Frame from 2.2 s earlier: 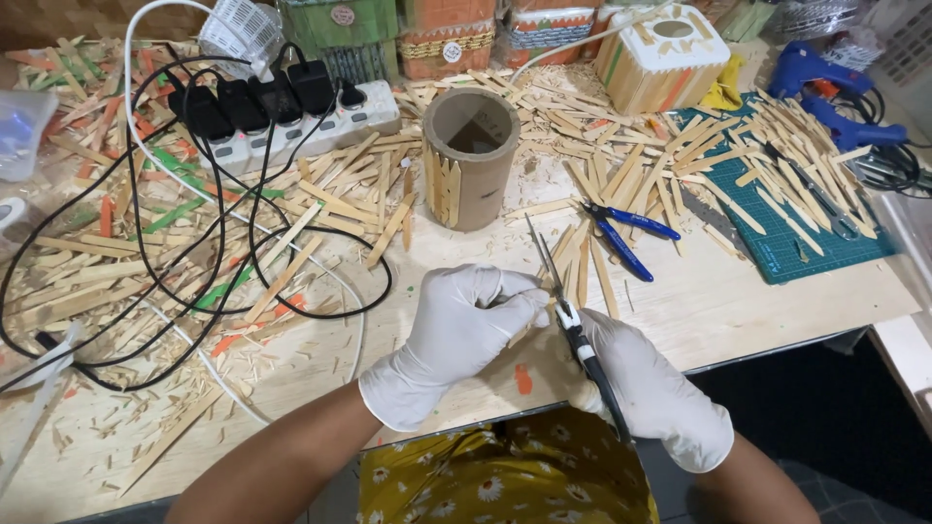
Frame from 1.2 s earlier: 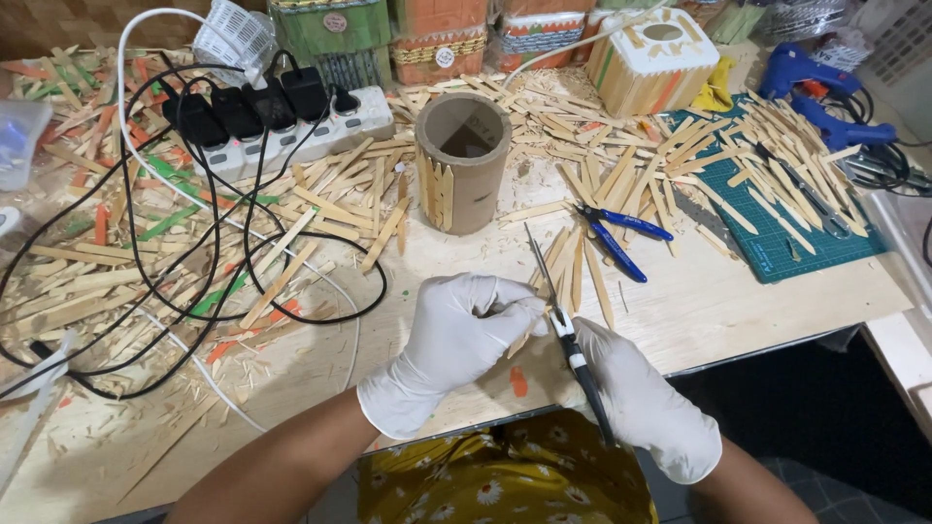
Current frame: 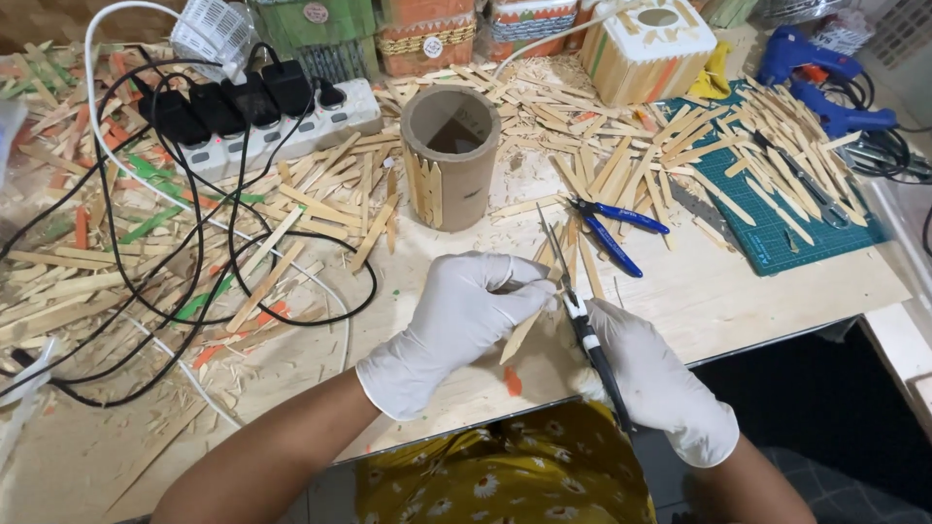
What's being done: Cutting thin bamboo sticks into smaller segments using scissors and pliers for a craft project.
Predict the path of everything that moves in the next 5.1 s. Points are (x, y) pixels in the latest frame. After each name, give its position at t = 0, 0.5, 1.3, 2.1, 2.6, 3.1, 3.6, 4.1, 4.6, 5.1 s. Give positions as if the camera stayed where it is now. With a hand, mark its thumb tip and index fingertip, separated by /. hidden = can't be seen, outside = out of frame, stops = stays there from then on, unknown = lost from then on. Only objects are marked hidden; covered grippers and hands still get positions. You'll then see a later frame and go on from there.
black and white scissors: (578, 314) (572, 311) (572, 321) (573, 325) (575, 331) (571, 324) (570, 327) (571, 324) (572, 326) (606, 340)
flat pointed bamboo stick: (524, 329) (520, 331) (523, 337) (527, 345) (524, 341) (525, 341) (523, 340) (524, 343) (524, 346) (535, 274)
left hand: (546, 289)/(550, 278) (539, 289)/(543, 282) (542, 294)/(549, 297) (544, 303)/(550, 298) (544, 294)/(550, 296) (545, 297)/(538, 310) (543, 298)/(544, 299) (542, 295)/(547, 300) (545, 296)/(548, 296) (518, 252)/(524, 257)
right hand: (568, 373)/(582, 350) (554, 360)/(575, 347) (560, 369)/(571, 357) (562, 369)/(561, 343) (558, 383)/(543, 324) (546, 387)/(562, 330) (549, 383)/(571, 350) (560, 376)/(554, 335) (551, 390)/(558, 354) (601, 395)/(630, 390)

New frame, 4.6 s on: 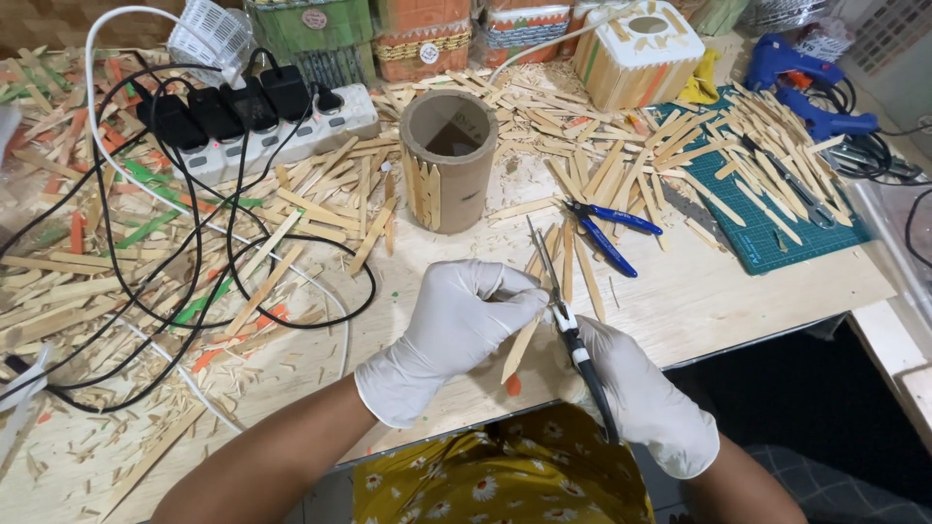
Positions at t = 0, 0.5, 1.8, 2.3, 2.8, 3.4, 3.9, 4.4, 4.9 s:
black and white scissors: (568, 326) (602, 339) (699, 279) (669, 288) (609, 316) (594, 314) stops
flat pointed bamboo stick: (521, 345) (532, 274) hidden hidden hidden hidden hidden hidden hidden
flat bamboo stick: hidden hidden (581, 244) (545, 195) (616, 222) (635, 243) (636, 240) (628, 241) (626, 238)
left hand: (541, 296)/(544, 296) (515, 253)/(520, 258) (584, 293)/(572, 279) (535, 247)/(551, 244) (575, 278)/(581, 278) (583, 291)/(575, 295) stops
right hand: (549, 388)/(555, 354) (597, 393)/(625, 388) (589, 285)/(621, 283) (580, 324)/(602, 306) (599, 391)/(580, 337) (568, 376)/(569, 346) (574, 360)/(563, 352) (552, 368)/(560, 337) (573, 382)/(564, 339)

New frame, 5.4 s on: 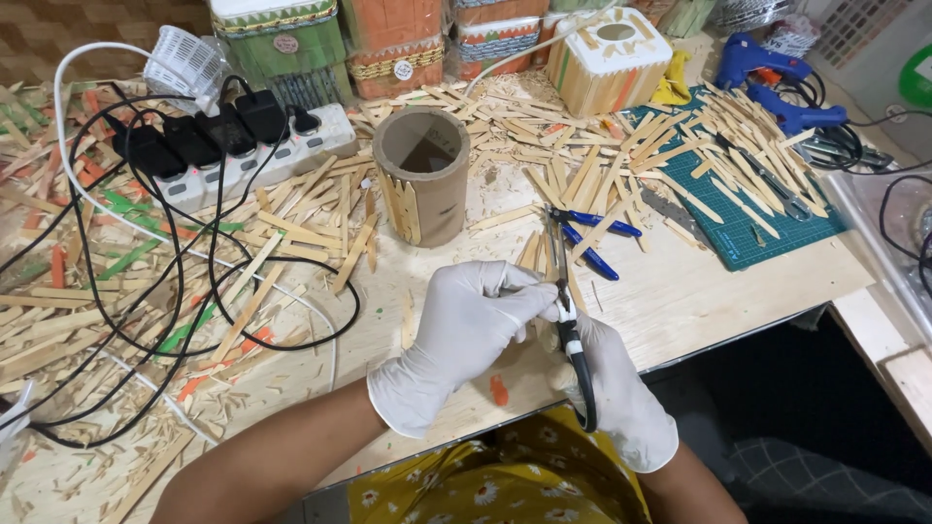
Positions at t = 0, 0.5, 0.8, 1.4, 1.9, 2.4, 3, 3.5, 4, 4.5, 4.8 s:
black and white scissors: (566, 314) (565, 320) (574, 320) (576, 322) (573, 319) (601, 321) (581, 320) (581, 325) (577, 323) stops
flat bamboo stick: (585, 243) (573, 233) (603, 243) (604, 250) (597, 245) (599, 249) (569, 277) (566, 290) stops
left hand: (552, 288)/(553, 295) (536, 274)/(541, 266) (557, 294)/(557, 285) (557, 295)/(556, 284) (556, 291)/(555, 286) (550, 294)/(549, 288) (561, 287)/(561, 282) (560, 299)/(561, 289) (558, 299)/(558, 299) stops
right hand: (553, 383)/(551, 348) (542, 371)/(539, 359) (549, 373)/(546, 356) (544, 381)/(555, 349) (565, 388)/(556, 351) (590, 363)/(575, 349) (568, 392)/(555, 351) (580, 395)/(557, 366) (569, 373)/(570, 366) stops

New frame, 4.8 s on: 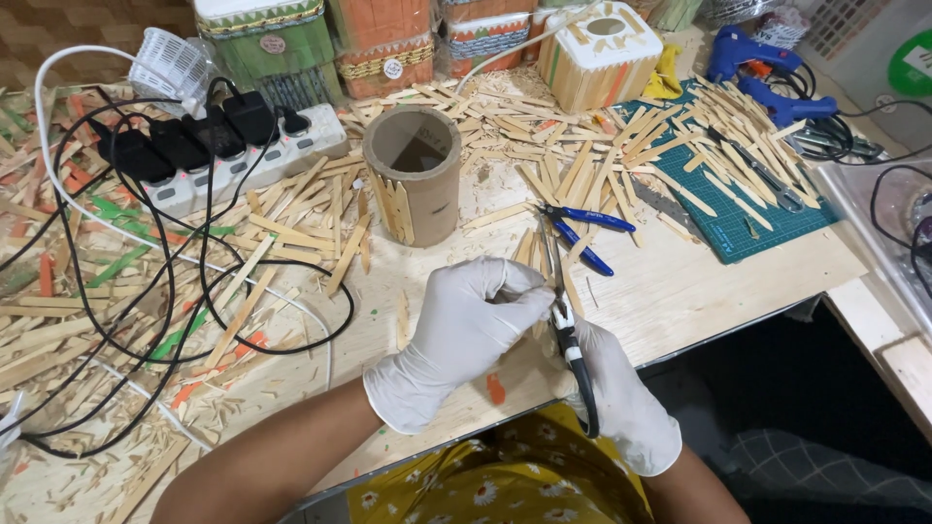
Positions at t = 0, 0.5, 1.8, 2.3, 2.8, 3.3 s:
black and white scissors: (564, 319) (563, 322) (571, 331) (574, 335) (572, 333) (570, 326)
flat bamboo stick: (552, 282) (553, 284) (554, 292) (552, 307) (550, 311) (546, 291)
left hand: (545, 297)/(546, 294) (543, 298)/(544, 297) (546, 305)/(550, 304) (551, 313)/(545, 316) (549, 309)/(546, 314) (538, 296)/(545, 299)
right hand: (562, 373)/(563, 362) (541, 377)/(533, 337) (567, 385)/(557, 369) (576, 396)/(571, 374) (560, 387)/(572, 373) (557, 386)/(553, 356)

